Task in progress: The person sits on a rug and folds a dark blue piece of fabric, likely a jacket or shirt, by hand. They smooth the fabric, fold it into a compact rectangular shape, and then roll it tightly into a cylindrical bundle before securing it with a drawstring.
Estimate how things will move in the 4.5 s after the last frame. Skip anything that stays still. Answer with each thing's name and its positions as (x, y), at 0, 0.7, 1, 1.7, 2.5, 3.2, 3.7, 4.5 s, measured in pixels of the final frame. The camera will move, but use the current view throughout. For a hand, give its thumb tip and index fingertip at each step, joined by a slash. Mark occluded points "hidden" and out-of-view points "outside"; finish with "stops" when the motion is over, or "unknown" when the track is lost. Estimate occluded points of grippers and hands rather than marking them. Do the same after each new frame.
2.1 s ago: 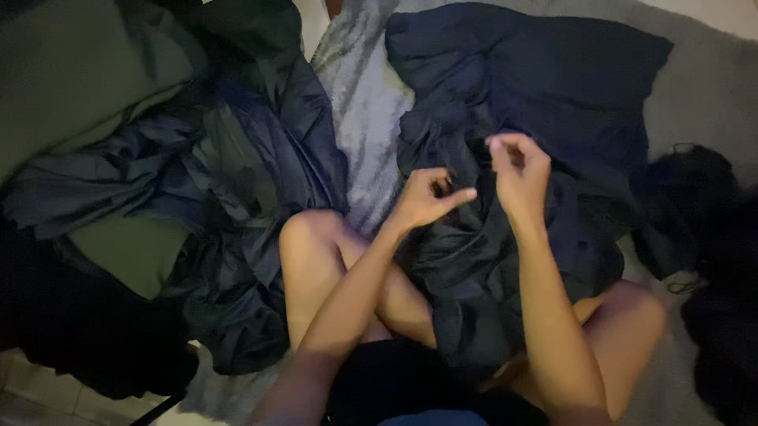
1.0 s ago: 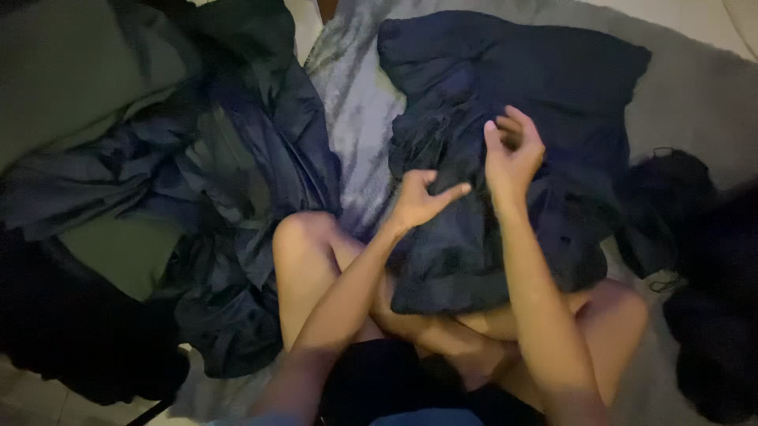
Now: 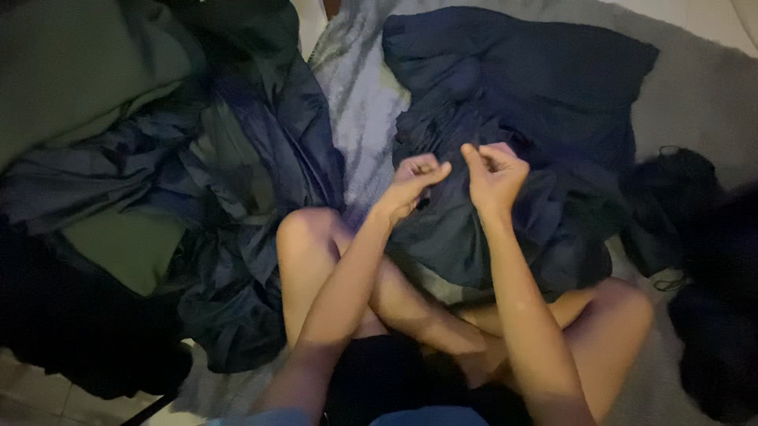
left hand: (449, 167)/(439, 174) (445, 174)/(456, 156) (459, 169)/(454, 172) (420, 129)/(423, 142) (465, 147)/(444, 147) (389, 131)/(399, 151) (482, 180)/(463, 176) (378, 135)/(382, 141)
right hand: (464, 147)/(470, 151) (508, 142)/(500, 172) (489, 138)/(486, 154) (477, 163)/(473, 171) (470, 149)/(475, 153) (475, 156)/(491, 134) (488, 109)/(486, 113) (502, 192)/(506, 185)

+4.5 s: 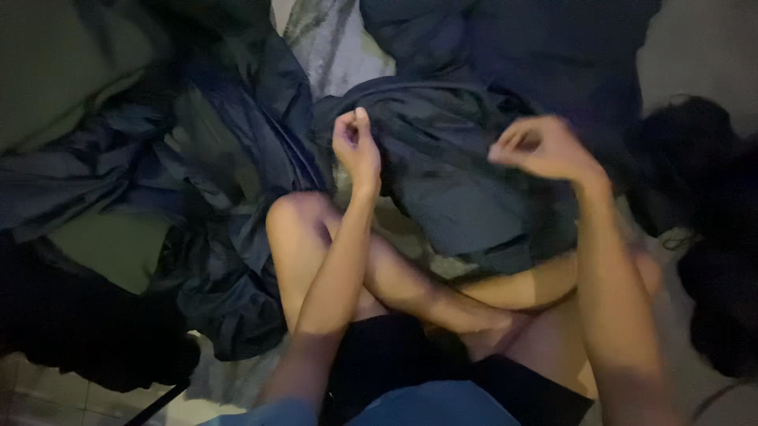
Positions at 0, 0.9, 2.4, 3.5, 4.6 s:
dark blue fabric garment: (497, 124) (505, 138) (477, 164) (481, 137) (482, 148)
left hand: (358, 111)/(363, 117) (364, 193)/(383, 168) (372, 85)/(345, 61) (435, 52)/(413, 8) (402, 112)/(386, 69)
right hand: (490, 161)/(495, 152) (531, 262)/(506, 246) (521, 132)/(554, 99) (552, 72)/(584, 44) (560, 123)/(589, 90)

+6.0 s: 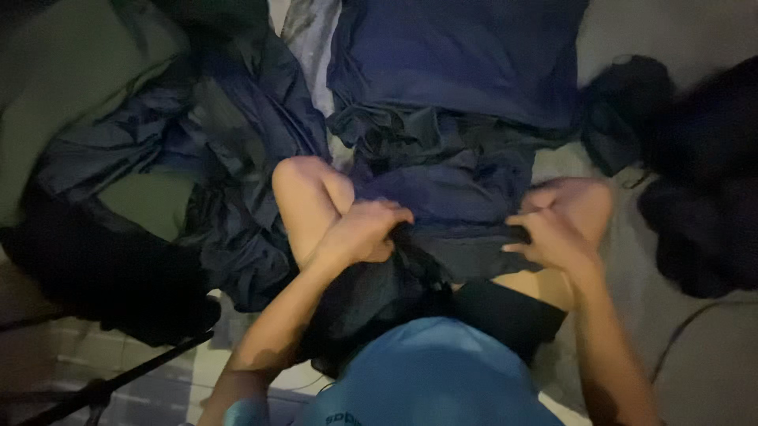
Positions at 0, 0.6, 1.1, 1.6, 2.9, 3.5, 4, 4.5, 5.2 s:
dark blue fabric garment: (444, 133) (452, 138) (452, 126) (480, 15) (453, 49) (463, 42) (461, 46) (453, 40) (454, 61)
left hand: (391, 242)/(410, 222) (312, 244)/(326, 215) (249, 229)/(253, 225) outside (336, 101)/(339, 97) (369, 85)/(350, 78) (331, 78)/(318, 63) (301, 85)/(292, 71) (311, 102)/(302, 116)
right hand: (511, 251)/(510, 232) (592, 286)/(606, 269) (632, 234)/(631, 224) outside (539, 127)/(569, 119) (527, 113)/(553, 107) (611, 93)/(596, 84) (639, 91)/(615, 96) (572, 118)/(606, 126)

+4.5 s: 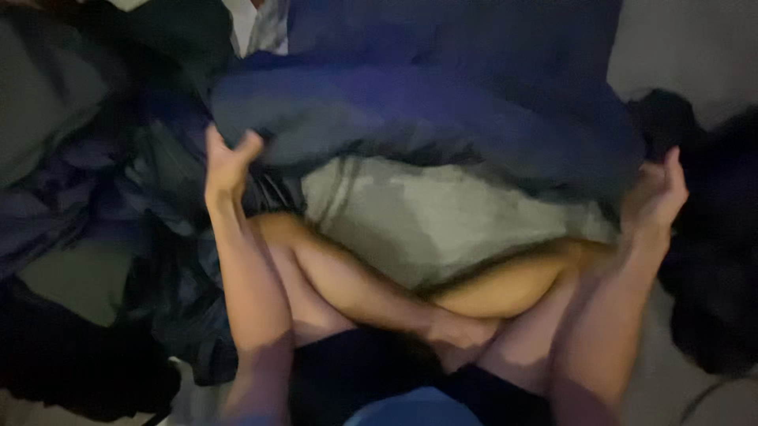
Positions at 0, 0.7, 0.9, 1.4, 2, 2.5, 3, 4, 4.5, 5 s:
dark blue fabric garment: (444, 83) (445, 105) (451, 96) (459, 111) (452, 128) (457, 136) (451, 126) (435, 170) (434, 173) (435, 155)
left hand: (259, 134)/(249, 114) (273, 153)/(262, 168) (283, 168)/(275, 181) (331, 198)/(321, 194) (350, 134)/(327, 107) (353, 185)/(335, 135) (370, 141)/(341, 99) (278, 301)/(270, 287) (401, 113)/(381, 68) (388, 76)/(362, 26)
right hand: (667, 149)/(636, 150) (584, 173)/(622, 181) (573, 194)/(589, 198) (573, 183)/(586, 169) (543, 150)/(562, 108) (536, 183)/(545, 158) (510, 141)/(538, 100) (541, 319)/(529, 287) (467, 129)/(491, 90) (495, 80)/(528, 31)

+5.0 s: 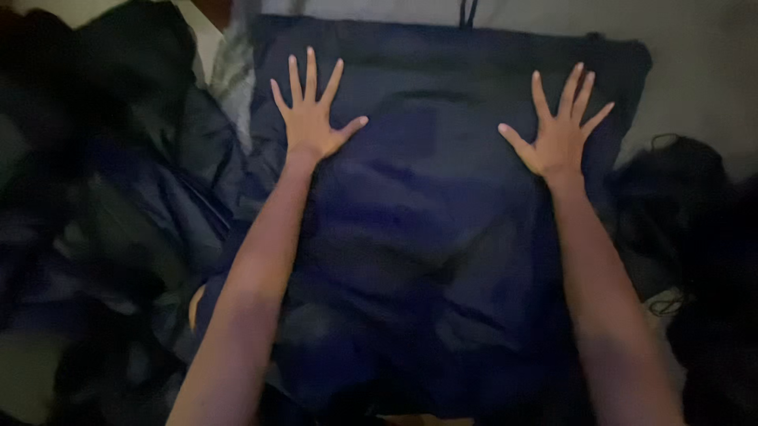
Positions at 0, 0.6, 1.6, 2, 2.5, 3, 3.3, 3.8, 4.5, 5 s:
dark blue fabric garment: (426, 211) (423, 209) (425, 209) (431, 214) (423, 221) (419, 246) (421, 248) (419, 289) (426, 264) (423, 243)
left hand: (372, 121)/(341, 64) (379, 131)/(343, 63) (345, 174)/(316, 117) (346, 175)/(316, 118) (352, 239)/(334, 193) (329, 287)/(320, 233) (301, 310)/(304, 277) outside/(320, 381) outside/(248, 391) (186, 416)/(211, 387)
right hand: (495, 129)/(534, 74) (486, 126)/(522, 72) (503, 177)/(533, 124) (503, 177)/(534, 125) (487, 254)/(508, 201) (490, 291)/(500, 243) (524, 317)/(526, 284) outside/(490, 375) (561, 413)/(550, 379) (592, 410)/(583, 375)

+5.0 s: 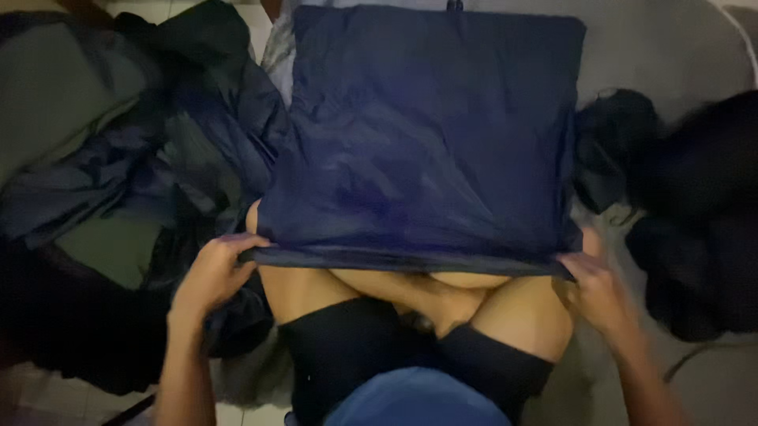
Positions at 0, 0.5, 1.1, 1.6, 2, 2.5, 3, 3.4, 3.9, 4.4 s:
dark blue fabric garment: (426, 142) (449, 56) (435, 69) (436, 78) (438, 80) (436, 81) (436, 84) (431, 87) (431, 85) (435, 79)
left hand: (252, 266)/(271, 246) (304, 6)/outside (329, 121)/(312, 126) (327, 134)/(319, 135) (295, 127)/(297, 127) (302, 138)/(295, 135) (292, 125)/(297, 122) (273, 113)/(281, 112) (280, 102)/(284, 123) (296, 95)/(286, 93)
right hand: (561, 285)/(553, 258) (593, 17)/outside (512, 129)/(537, 120) (523, 141)/(547, 142) (541, 133)/(559, 135) (523, 144)/(539, 137) (537, 131)/(546, 132) (537, 140)/(547, 143) (515, 130)/(564, 119) (499, 123)/(523, 96)

